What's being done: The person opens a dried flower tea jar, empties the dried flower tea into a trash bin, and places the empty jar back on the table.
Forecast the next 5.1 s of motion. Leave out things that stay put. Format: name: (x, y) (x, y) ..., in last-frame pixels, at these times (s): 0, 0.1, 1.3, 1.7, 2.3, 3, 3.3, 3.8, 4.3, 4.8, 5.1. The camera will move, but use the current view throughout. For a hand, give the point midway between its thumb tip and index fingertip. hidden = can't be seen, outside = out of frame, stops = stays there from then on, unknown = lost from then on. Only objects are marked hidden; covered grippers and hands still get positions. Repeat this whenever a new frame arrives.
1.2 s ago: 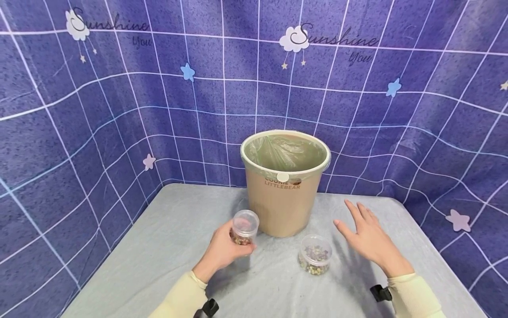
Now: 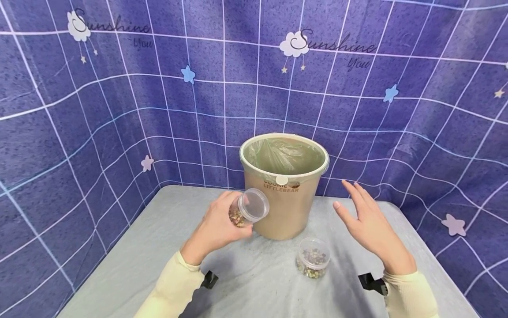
small clear plastic jar of dried flower tea with screw lid: (248, 208) (250, 207) (265, 222) (270, 227) (272, 228) (272, 229) stops
left hand: (245, 215) (245, 215) (253, 229) (257, 234) (259, 238) (259, 239) (259, 239) (258, 240) (257, 241) (258, 243) (259, 245)
right hand: (334, 192) (333, 191) (311, 202) (294, 213) (280, 218) (274, 223) (274, 224) (272, 225) (272, 227) stops

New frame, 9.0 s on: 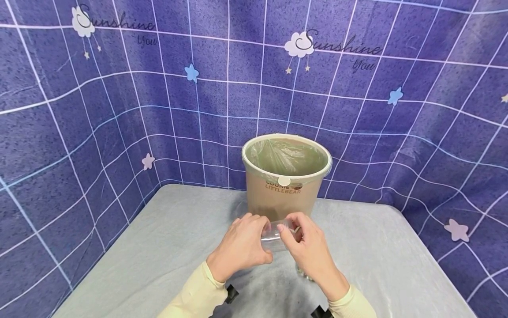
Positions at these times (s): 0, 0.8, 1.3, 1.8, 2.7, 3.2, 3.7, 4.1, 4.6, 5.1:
right hand: (276, 226) (275, 226) (274, 226) (273, 226) (273, 231) (273, 234) (274, 238) (275, 241) (274, 240) (278, 227)

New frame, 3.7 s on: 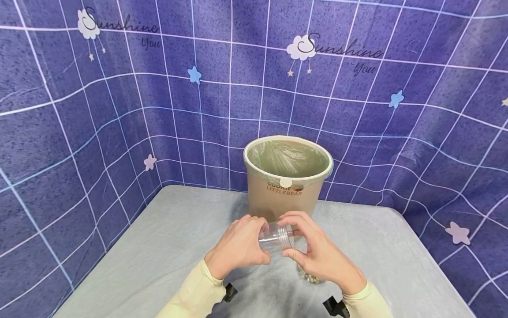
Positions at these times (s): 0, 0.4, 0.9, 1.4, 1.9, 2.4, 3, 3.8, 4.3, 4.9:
right hand: (276, 239) (277, 241) (276, 241) (279, 228) (279, 226) (278, 226) (277, 227) stops

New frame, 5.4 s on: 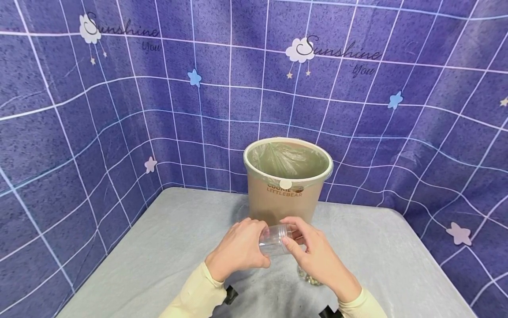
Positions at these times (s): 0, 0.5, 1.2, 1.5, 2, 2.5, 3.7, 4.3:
right hand: (275, 232) (276, 233) (277, 235) (277, 236) (278, 239) (280, 241) (280, 231) (279, 225)

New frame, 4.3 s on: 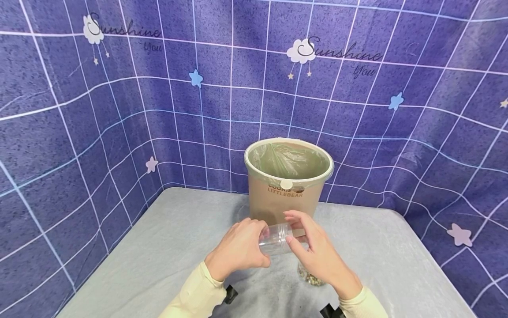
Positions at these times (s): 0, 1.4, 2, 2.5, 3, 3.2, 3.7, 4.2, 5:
right hand: (280, 226) (276, 230) (276, 230) (275, 230) (274, 231) (275, 231) (275, 232) (275, 234) (277, 237)

